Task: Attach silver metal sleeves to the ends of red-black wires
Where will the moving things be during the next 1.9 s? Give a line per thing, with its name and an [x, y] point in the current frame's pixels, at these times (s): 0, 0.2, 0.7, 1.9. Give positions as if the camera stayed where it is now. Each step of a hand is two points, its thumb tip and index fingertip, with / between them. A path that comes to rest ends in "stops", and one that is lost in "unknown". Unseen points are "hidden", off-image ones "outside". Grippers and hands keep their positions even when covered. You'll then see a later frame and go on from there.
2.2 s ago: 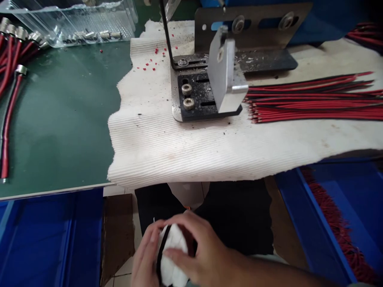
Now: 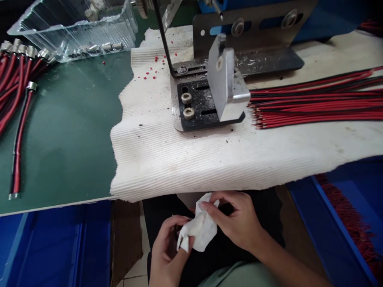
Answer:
white tissue: [199, 225] [188, 228] [195, 239] [200, 244]
left hand: [192, 230]/[180, 219] [190, 219]/[187, 210] [172, 236]/[173, 234] [166, 237]/[194, 233]
right hand: [201, 202]/[206, 209] [195, 217]/[197, 220] [214, 192]/[217, 194] [211, 194]/[207, 193]

